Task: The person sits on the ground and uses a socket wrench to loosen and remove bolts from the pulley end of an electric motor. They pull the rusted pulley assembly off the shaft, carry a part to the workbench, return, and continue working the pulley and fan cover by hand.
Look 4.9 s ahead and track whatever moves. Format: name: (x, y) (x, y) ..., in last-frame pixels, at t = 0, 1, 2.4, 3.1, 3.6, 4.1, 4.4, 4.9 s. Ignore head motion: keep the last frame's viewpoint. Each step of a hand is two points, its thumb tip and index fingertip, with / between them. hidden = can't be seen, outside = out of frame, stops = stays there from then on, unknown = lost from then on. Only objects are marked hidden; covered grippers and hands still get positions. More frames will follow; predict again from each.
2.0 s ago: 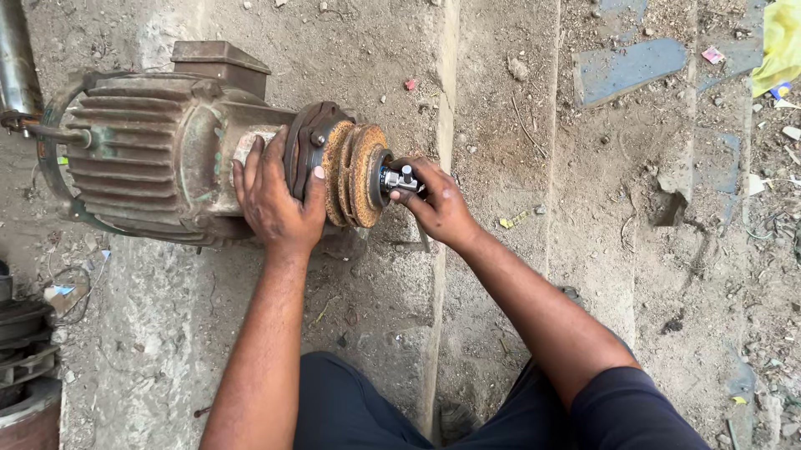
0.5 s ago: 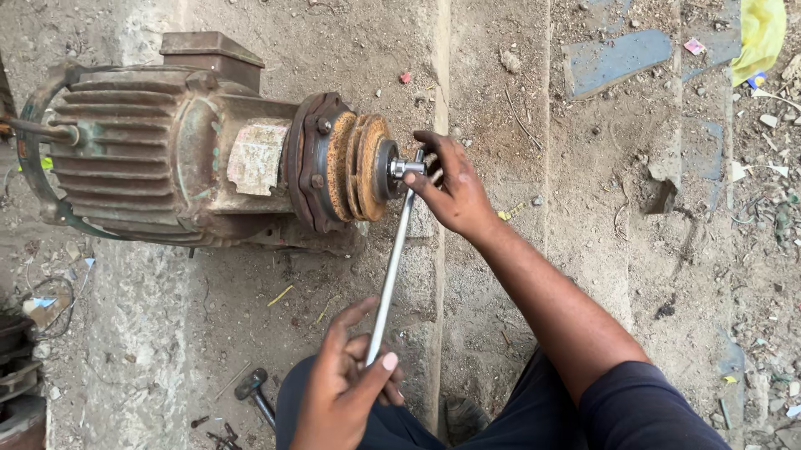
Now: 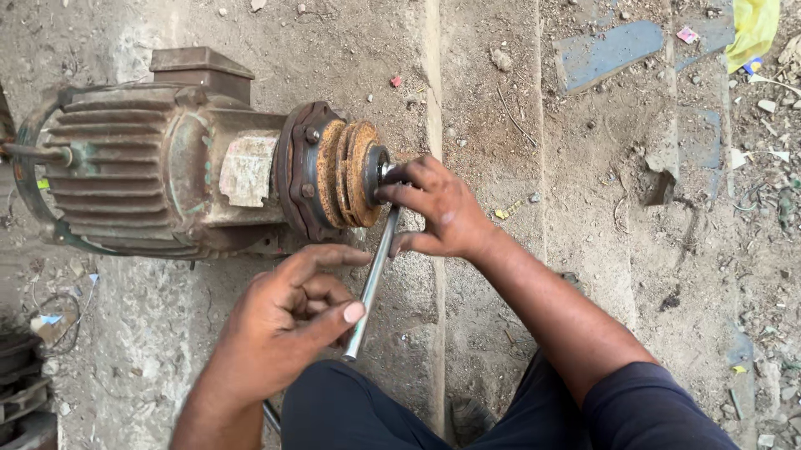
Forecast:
chrome T-handle socket wrench: (376, 265) (380, 265) hidden (439, 200) (427, 258) (396, 273) (418, 292) (392, 293)
left hand: (356, 310)/(356, 261) (371, 133)/(354, 124) (384, 150)/(368, 153) (384, 156)/(368, 154) (387, 143)/(373, 157) (390, 146)/(377, 153) (389, 149)/(370, 152) (384, 156)/(367, 154)
right hand: (386, 255)/(382, 193) (358, 298)/(371, 259) unknown

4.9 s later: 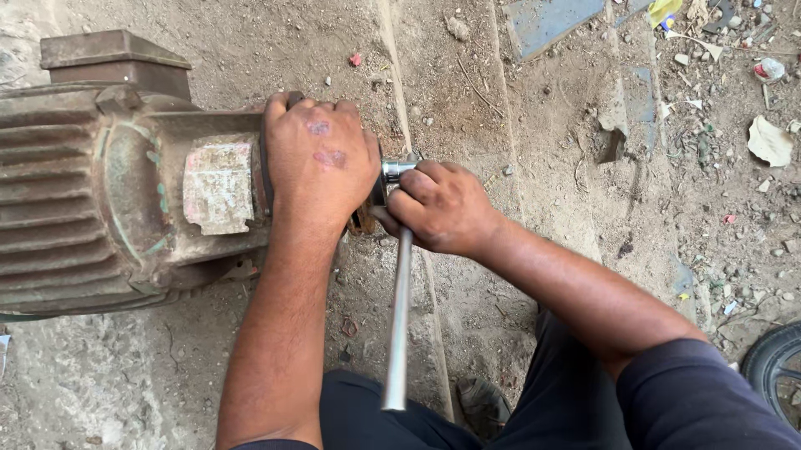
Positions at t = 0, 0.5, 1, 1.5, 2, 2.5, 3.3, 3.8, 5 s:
chrome T-handle socket wrench: (403, 275) (395, 99) (395, 100) (406, 187) (414, 245) (418, 227) (409, 220) (407, 258) (401, 206)
left hand: (367, 125)/(345, 126) (365, 125)/(340, 130) (364, 131)/(339, 130) (363, 134)/(341, 132) (367, 131)/(349, 137) (370, 130)/(343, 143) (361, 133)/(339, 131) stops
right hand: (377, 214)/(413, 209) (366, 83)/(384, 103) (378, 73)/(372, 46) (412, 149)/(399, 172) (397, 304)/(413, 257) (406, 281)/(425, 229) (409, 136)/(387, 159) (412, 143)/(385, 163) (403, 191)/(381, 167)

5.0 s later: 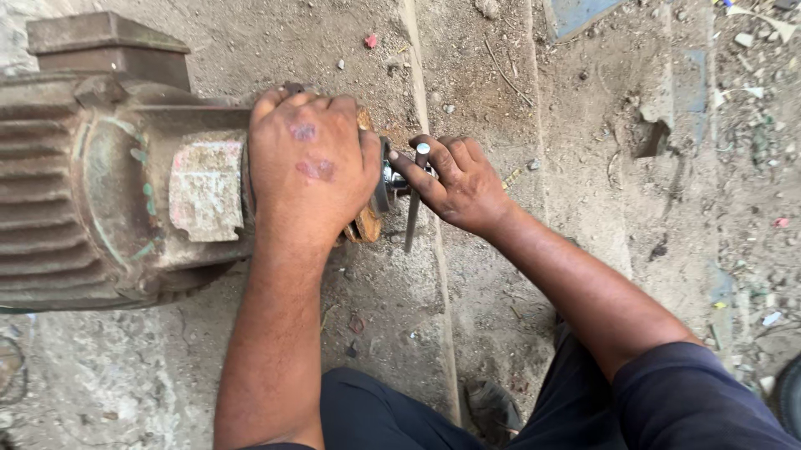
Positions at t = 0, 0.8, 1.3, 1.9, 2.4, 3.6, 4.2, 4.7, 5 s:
chrome T-handle socket wrench: (414, 200) (414, 286) (417, 299) (419, 93) (416, 96) (415, 255) (409, 224) (440, 252) (531, 267)
left hand: (369, 127)/(346, 124) (369, 129)/(347, 124) (371, 127)/(346, 124) (376, 130)/(351, 124) (378, 123)/(351, 124) (378, 130)/(350, 126) (373, 125)/(344, 121) (367, 131)/(339, 115) (358, 135)/(331, 116)
right hand: (418, 184)/(395, 158) (386, 215)/(414, 170) (409, 195)/(405, 153) (407, 150)/(413, 147) (409, 217)/(418, 116) (423, 180)/(428, 140) (416, 214)/(400, 185) (410, 227)/(424, 184) (447, 191)/(457, 159)

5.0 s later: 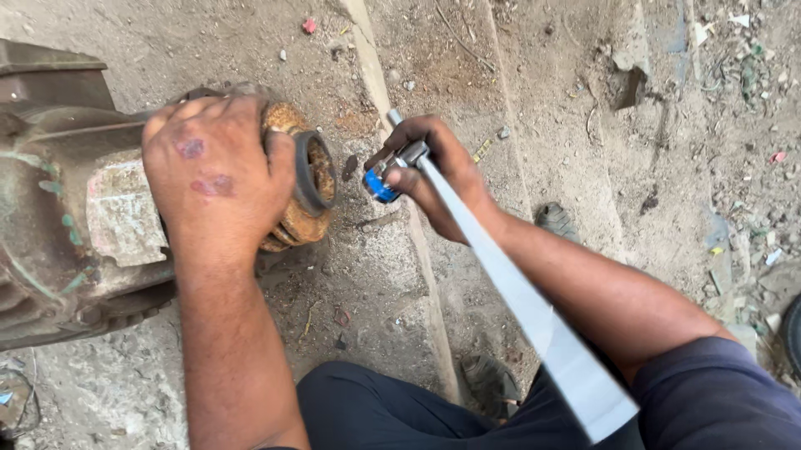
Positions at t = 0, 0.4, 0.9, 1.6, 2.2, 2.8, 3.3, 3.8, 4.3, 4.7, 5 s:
chrome T-handle socket wrench: (482, 244) (609, 128) (544, 219) (337, 309) (338, 304) (350, 304) stops
rusty hex nut: hidden hidden hidden (437, 151) (426, 135) (331, 170) (309, 197) (344, 171) (322, 183) (303, 193) hidden
left hand: (284, 132)/(253, 115) (284, 127)/(243, 114) (415, 228)/(390, 183) (376, 274)/(368, 264) (341, 310)/(325, 298) (222, 188)/(183, 155) (212, 198)/(191, 168) (212, 197)/(191, 170) (213, 203)/(188, 173) (213, 210)/(189, 176) (214, 215)/(188, 177)
right hand: (386, 177)/(394, 142) (473, 93)/(468, 90) (441, 156)/(440, 143) (443, 168)/(434, 151) (421, 137)/(422, 130) (338, 181)/(323, 154) (315, 206)/(302, 179) (338, 163)/(328, 161) (312, 202)/(310, 180) (320, 189)/(311, 183) (323, 197)/(307, 185)

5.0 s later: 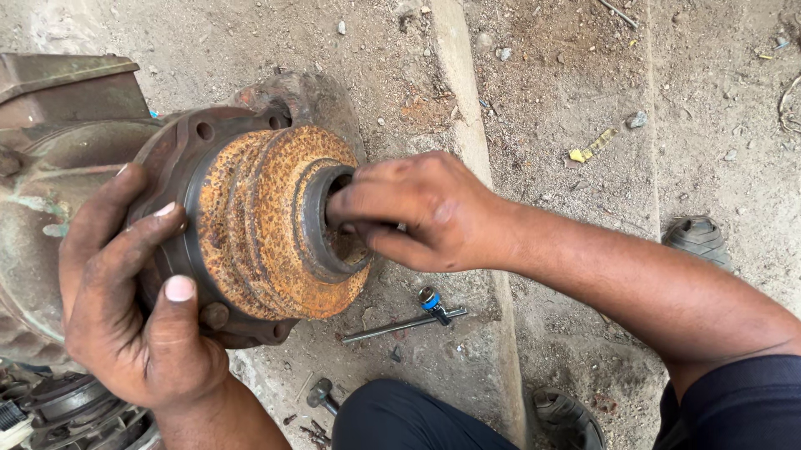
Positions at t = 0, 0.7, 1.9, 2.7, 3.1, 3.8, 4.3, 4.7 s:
left hand: (192, 284)/(174, 220) (186, 279)/(174, 219) (185, 279)/(173, 219) (178, 273)/(170, 217) (180, 275)/(171, 219) (181, 266)/(173, 212) (212, 250)/(191, 187) (217, 266)/(201, 210)
right hand: (366, 224)/(342, 212) (370, 214)/(359, 201) (349, 234)/(357, 213) (343, 218)/(345, 213) (359, 234)/(350, 210) (366, 201)/(373, 197) (448, 184)/(441, 157) (399, 224)/(379, 197)

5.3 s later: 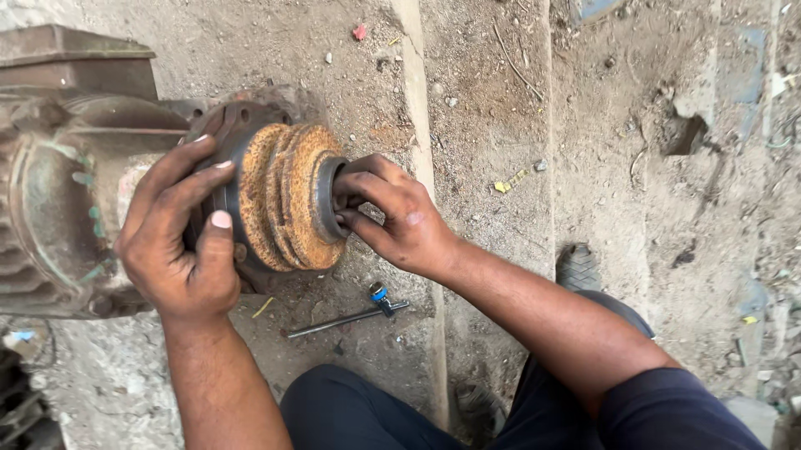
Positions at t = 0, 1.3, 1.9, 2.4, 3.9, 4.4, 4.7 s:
rusty hex nut: hidden (423, 302) (407, 272) (408, 222) (412, 350) (420, 360) (436, 357)
left hand: (222, 213)/(220, 166) (409, 330)/(399, 326) (405, 307)/(403, 287) (327, 291)/(302, 273) (275, 186)/(248, 162) stops
right hand: (348, 214)/(338, 189) (450, 314)/(432, 288) (418, 295)/(402, 268) (417, 244)/(401, 213) (439, 360)/(422, 316) (449, 367)/(432, 327) (462, 364)/(448, 328)

